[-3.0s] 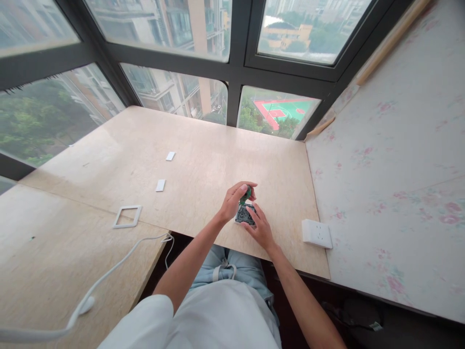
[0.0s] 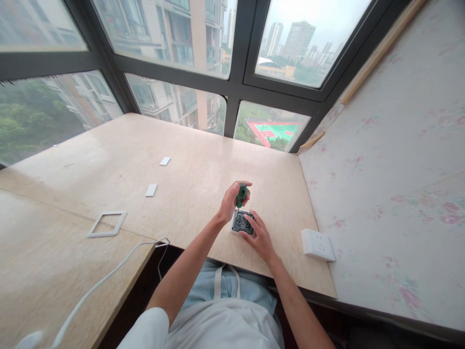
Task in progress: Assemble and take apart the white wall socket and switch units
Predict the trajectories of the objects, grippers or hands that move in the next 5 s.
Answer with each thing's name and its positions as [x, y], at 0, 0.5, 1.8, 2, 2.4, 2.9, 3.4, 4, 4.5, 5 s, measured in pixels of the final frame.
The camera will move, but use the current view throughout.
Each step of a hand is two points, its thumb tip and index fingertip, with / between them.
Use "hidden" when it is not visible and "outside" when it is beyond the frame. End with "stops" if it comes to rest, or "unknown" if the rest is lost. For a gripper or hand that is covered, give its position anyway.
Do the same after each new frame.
green-handled screwdriver: [240, 199] [248, 197] [253, 196] [248, 195] [249, 203] [246, 197] [222, 190] [224, 226] [220, 220] [210, 223]
left hand: [240, 185]/[249, 187] [246, 190]/[252, 192] [249, 188]/[252, 192] [248, 192]/[249, 192] [246, 191]/[255, 201] [251, 182]/[248, 202] [211, 176]/[227, 192] [233, 239]/[229, 235] [226, 235]/[227, 232] [218, 224]/[229, 216]

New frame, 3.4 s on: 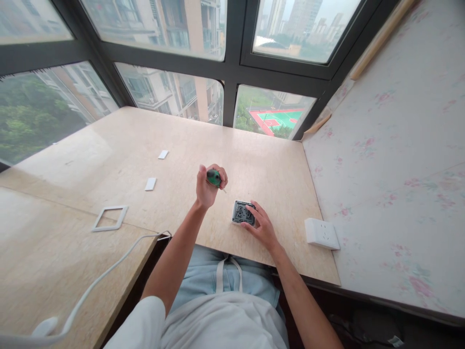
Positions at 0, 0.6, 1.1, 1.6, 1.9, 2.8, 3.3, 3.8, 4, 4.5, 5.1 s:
green-handled screwdriver: [215, 180] [223, 217] [221, 212] [212, 214] [211, 214] [207, 212] [206, 212] [210, 208] [213, 205] stops
white switch rocker: [163, 154] [163, 154] [163, 154] [163, 154] [163, 154] [172, 159] [177, 162] [246, 180] [267, 194] [260, 214] [253, 209]
left hand: [203, 165]/[223, 183] [233, 230]/[229, 226] [226, 226]/[227, 223] [218, 215]/[229, 207] [217, 213]/[226, 206] unknown
right hand: [243, 223]/[246, 207] [246, 222]/[248, 206] [247, 222]/[250, 208] [247, 222]/[248, 209] [237, 202]/[239, 193] [161, 163]/[159, 161] [175, 165]/[175, 164] [246, 174]/[239, 174] [267, 189]/[261, 187] [259, 211]/[259, 206] [253, 212]/[253, 205]

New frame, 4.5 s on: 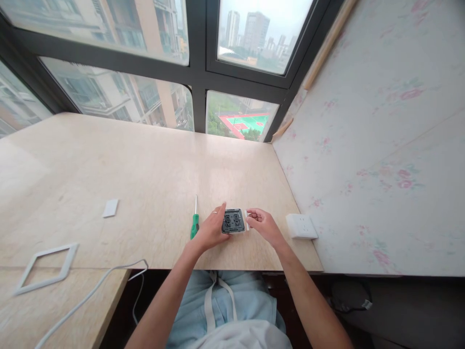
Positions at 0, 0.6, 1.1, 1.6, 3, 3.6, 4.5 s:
white switch rocker: [246, 220] [239, 217] [238, 220] [234, 218] [230, 220] [231, 222] [237, 222]
left hand: [228, 234]/[227, 202] [237, 236]/[225, 206] [238, 236]/[225, 207] [238, 234]/[224, 207] [234, 236]/[220, 211] [233, 239]/[219, 213] [234, 240]/[223, 213]
right hand: [246, 218]/[244, 212] [239, 220]/[238, 213] [238, 218]/[235, 215] [236, 218]/[233, 220] [221, 250]/[227, 216] [233, 238]/[231, 218] [236, 237]/[243, 211]

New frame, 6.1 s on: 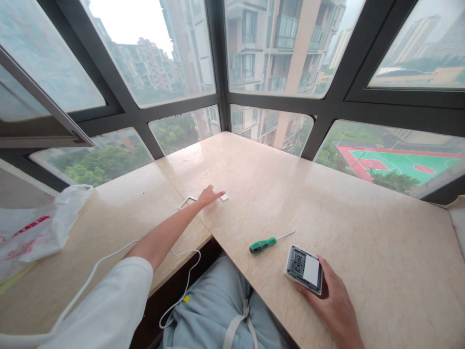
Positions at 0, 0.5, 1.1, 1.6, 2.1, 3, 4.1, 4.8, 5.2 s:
white switch box with dark mechanism: [304, 270] [303, 269] [311, 270] [318, 272] [319, 272] [323, 277] [316, 272] stops
white switch rocker: [311, 270] [310, 270] [315, 271] [317, 269] [317, 268] [324, 271] [321, 275] [323, 272] [323, 277]
white switch rocker: [224, 197] [233, 189] [296, 248] [309, 256] [309, 258] [315, 264] [313, 262] [312, 261] [309, 266]
left hand: [223, 193]/[214, 187] [234, 194]/[232, 188] [301, 253]/[298, 248] [306, 263]/[306, 260] [307, 262]/[308, 264] [306, 298]/[315, 266] [302, 286]/[316, 268] [301, 289]/[314, 266] [289, 296]/[301, 265]
right hand: [299, 281]/[318, 257] [300, 281]/[319, 258] [307, 284]/[336, 262] [309, 284]/[336, 263] [309, 283]/[335, 263] [311, 285]/[339, 267] [309, 284]/[324, 264] [311, 284]/[316, 265] [308, 284]/[337, 266]

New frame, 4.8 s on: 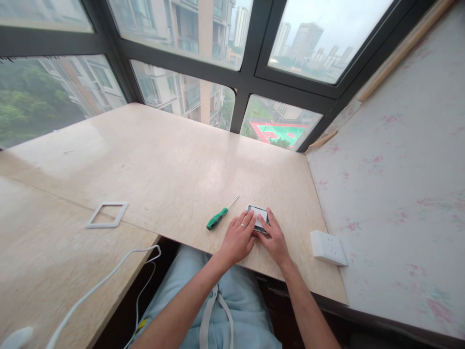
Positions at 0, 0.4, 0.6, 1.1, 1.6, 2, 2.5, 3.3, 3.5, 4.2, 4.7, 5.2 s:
white switch box with dark mechanism: [258, 219] [259, 221] [256, 221] [257, 221] [258, 222] [259, 222] [256, 221] [256, 218] [257, 218] [256, 218] [256, 218] [274, 224]
white switch rocker: [262, 217] [263, 220] [262, 220] [262, 219] [263, 220] [263, 220] [261, 219] [262, 217] [262, 217] [262, 217] [261, 218] [281, 223]
white switch rocker: [255, 213] [255, 218] [254, 218] [254, 217] [255, 218] [255, 218] [253, 217] [253, 215] [253, 215] [253, 215] [253, 216] [272, 221]
white square switch frame: [108, 214] [108, 214] [108, 214] [108, 214] [109, 218] [119, 209] [223, 208] [258, 216] [257, 217] [257, 217] [257, 217] [276, 223]
left hand: [252, 237]/[257, 216] [246, 247]/[249, 221] [192, 223]/[192, 212] [141, 198]/[110, 193] [115, 228]/[83, 221] [125, 225]/[90, 204] [214, 223]/[214, 189] [249, 226]/[258, 199] [249, 226]/[258, 202] [250, 226]/[255, 202] [251, 229]/[252, 203] [269, 236]/[267, 205]
right hand: [257, 230]/[257, 215] [255, 231]/[268, 209] [253, 231]/[268, 210] [253, 231]/[267, 211] [254, 232]/[267, 211] [253, 231]/[267, 212] [254, 230]/[267, 209] [258, 229]/[271, 207] [259, 228]/[269, 206] [259, 228]/[268, 206] [260, 227]/[270, 206] [293, 252]/[291, 247]

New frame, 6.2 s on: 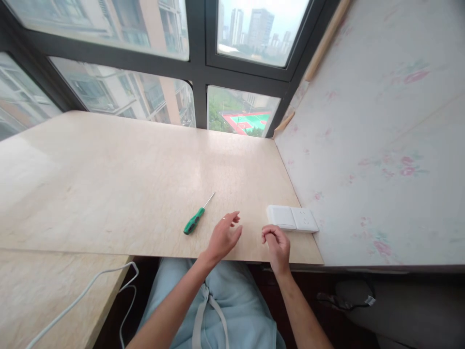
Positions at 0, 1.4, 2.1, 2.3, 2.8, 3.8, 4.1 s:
green-handled screwdriver: [199, 214] [275, 193] [282, 198] stops
left hand: [240, 228]/[240, 217] [213, 239]/[210, 246] [215, 239]/[213, 246] [215, 239]/[212, 246] [208, 221]/[204, 225] [202, 212]/[199, 218] [201, 212]/[198, 218]
right hand: [264, 230]/[261, 232] [277, 194]/[271, 194] [286, 200]/[279, 199] [285, 196]/[280, 191] [246, 219]/[240, 223] [240, 218]/[237, 223] [240, 218]/[236, 222]

